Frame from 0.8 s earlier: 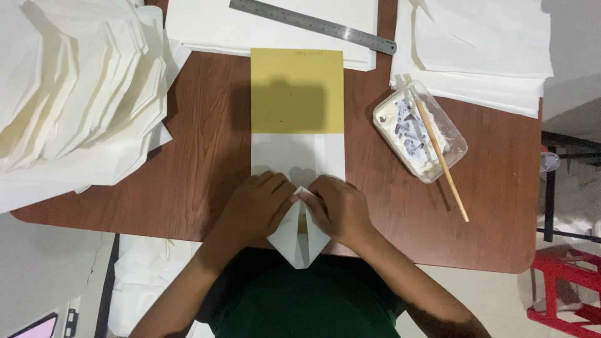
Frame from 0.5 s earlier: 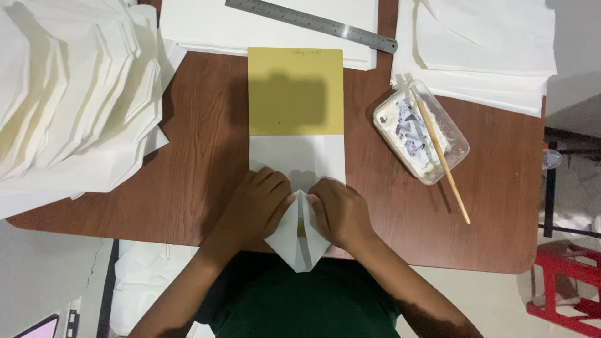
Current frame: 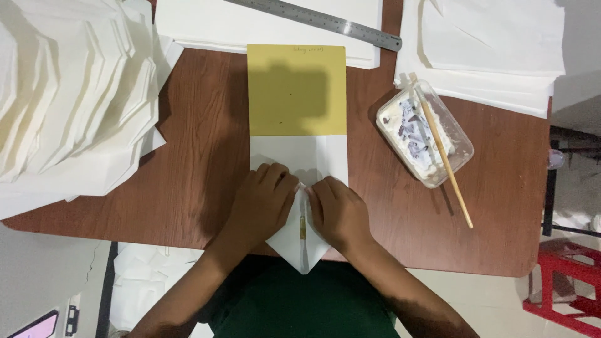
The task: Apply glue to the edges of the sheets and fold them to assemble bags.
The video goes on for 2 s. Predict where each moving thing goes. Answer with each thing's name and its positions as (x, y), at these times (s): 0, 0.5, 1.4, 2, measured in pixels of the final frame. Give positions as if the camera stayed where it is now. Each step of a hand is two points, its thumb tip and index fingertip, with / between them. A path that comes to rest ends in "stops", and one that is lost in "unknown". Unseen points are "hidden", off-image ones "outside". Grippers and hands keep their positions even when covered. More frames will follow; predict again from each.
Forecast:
left hand: (296, 186)/(295, 186) (298, 182)/(295, 180) (298, 202)/(274, 206) (285, 213)/(281, 212)
right hand: (311, 190)/(313, 195) (312, 188)/(315, 184) (318, 209)/(323, 198) (328, 213)/(327, 209)

